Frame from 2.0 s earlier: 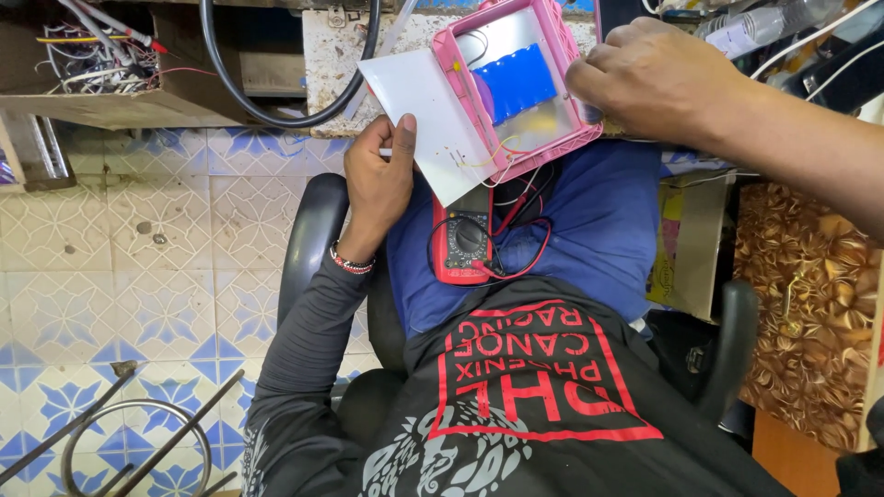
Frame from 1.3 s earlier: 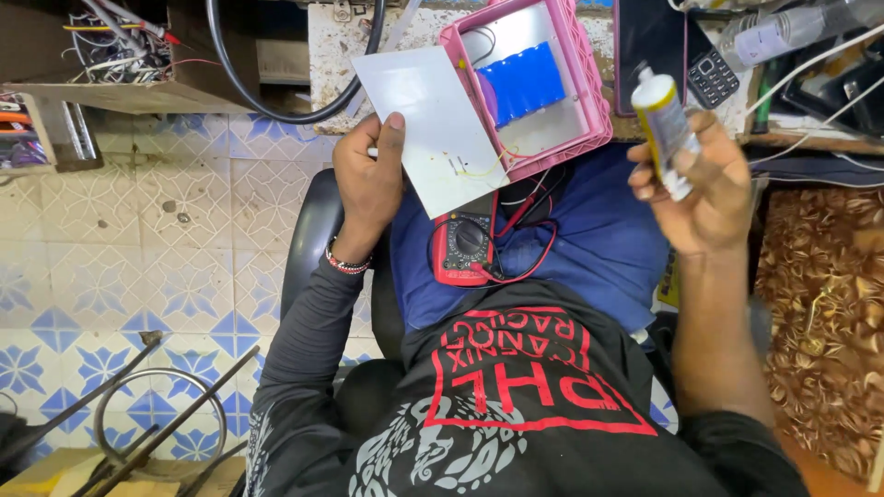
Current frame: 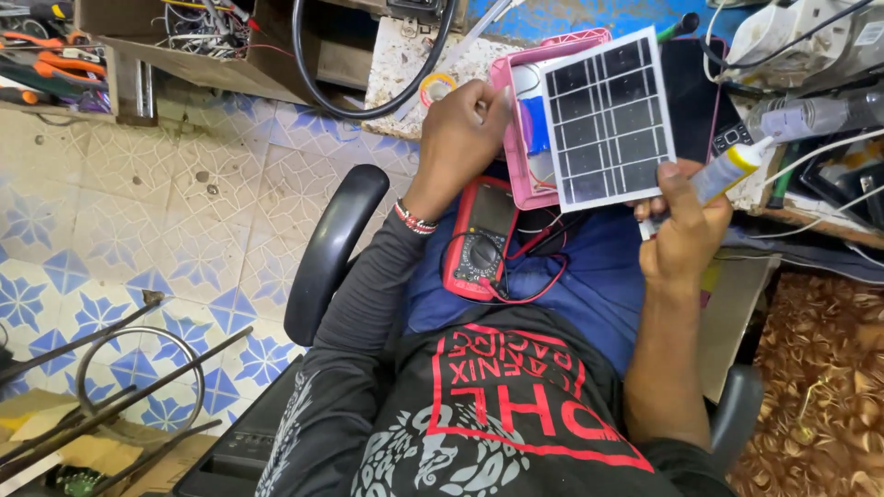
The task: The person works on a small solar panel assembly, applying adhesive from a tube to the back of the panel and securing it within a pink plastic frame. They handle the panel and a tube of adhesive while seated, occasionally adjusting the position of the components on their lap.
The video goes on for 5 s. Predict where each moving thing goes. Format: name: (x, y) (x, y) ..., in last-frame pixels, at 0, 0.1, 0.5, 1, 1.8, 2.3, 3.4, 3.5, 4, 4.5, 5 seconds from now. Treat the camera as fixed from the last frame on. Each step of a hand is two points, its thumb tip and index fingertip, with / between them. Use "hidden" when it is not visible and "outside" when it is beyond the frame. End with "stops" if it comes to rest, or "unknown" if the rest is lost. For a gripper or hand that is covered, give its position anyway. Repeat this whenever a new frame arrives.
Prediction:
small white-edged solar panel: (608, 120) (600, 119) (582, 103) (581, 105) (570, 111) (571, 114) (569, 112) (570, 114) (564, 110) stops
yellow and white adhesive tube: (716, 177) (702, 175) (687, 150) (688, 149) (644, 157) (655, 154) (651, 153) (653, 153) (634, 159) (636, 160) (641, 159)
small white tube cap: (468, 131) (473, 129) (490, 139) (492, 139) (496, 142) (573, 191) hidden hidden hidden hidden (505, 147)
left hand: (508, 93)/(499, 123) (501, 104)/(496, 123) (527, 113)/(514, 116) (530, 117)/(511, 116) (531, 119)/(512, 116) (579, 197)/(570, 164) (550, 210)/(572, 188) (539, 221)/(569, 188) (564, 228)/(568, 188) (551, 186)/(541, 136) (553, 150)/(513, 78)
right hand: (667, 165)/(672, 173) (655, 163)/(660, 170) (639, 142)/(642, 142) (640, 142)/(642, 142) (615, 151)/(635, 162) (627, 152)/(636, 155) (624, 152)/(630, 156) (624, 149)/(628, 151) (615, 162)/(628, 161) (604, 153)/(625, 165) (601, 156)/(618, 135)

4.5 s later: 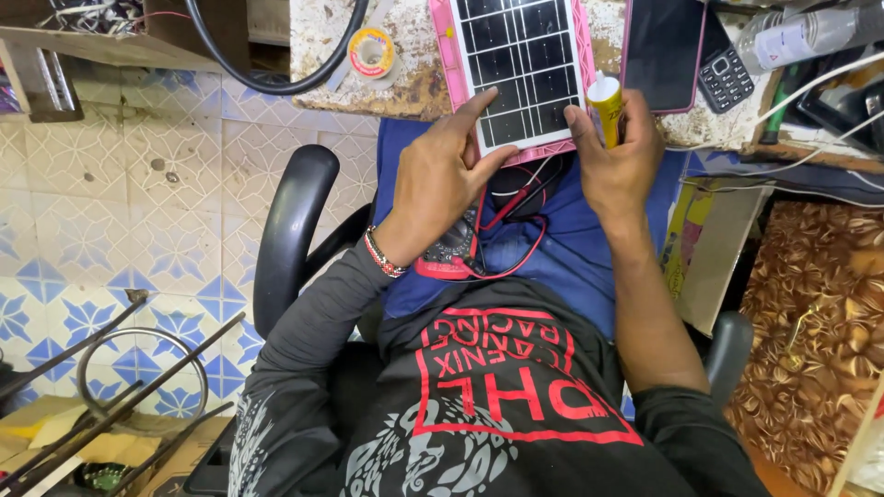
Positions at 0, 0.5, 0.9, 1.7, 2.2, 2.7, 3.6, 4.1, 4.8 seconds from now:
yellow and white adhesive tube: (606, 112) (612, 110) (605, 111) (605, 104) (589, 104) (584, 185) (566, 244) (567, 245) (571, 236)
small white tube cap: hidden (454, 113) hidden hidden hidden (462, 124) (518, 182) (518, 184) (530, 184)
left hand: (511, 155)/(494, 96) (510, 111)/(452, 27) (509, 106)/(481, 25) (463, 11)/(459, 30) (501, 22)/outside (484, 119)/(505, 94) (525, 167)/(564, 159) (524, 168)/(563, 163) (556, 190)/(584, 171)
right hand: (569, 108)/(595, 119) (566, 111)/(585, 83) (566, 111)/(582, 81) (564, 108)/(583, 74) (560, 112)/(566, 73) (571, 197)/(576, 162) (546, 253)/(557, 206) (548, 255)/(557, 208) (546, 243)/(555, 208)

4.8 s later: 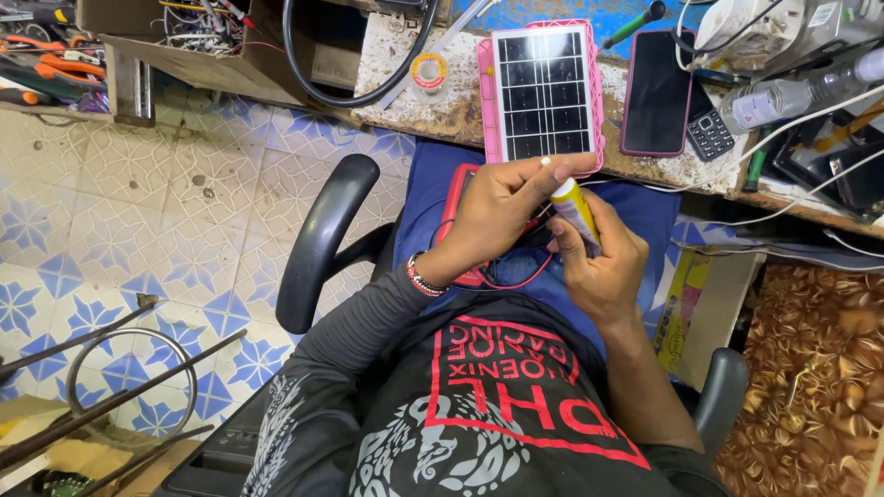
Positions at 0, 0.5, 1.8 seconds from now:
yellow and white adhesive tube: (577, 215) (544, 217) (468, 4)
small white tube cap: (547, 163) (539, 159) outside
left hand: (568, 164)/(591, 157) (542, 139)/(574, 148) (499, 12)/outside
right hand: (557, 218)/(565, 194) (555, 203)/(523, 215) (506, 204)/(496, 191)

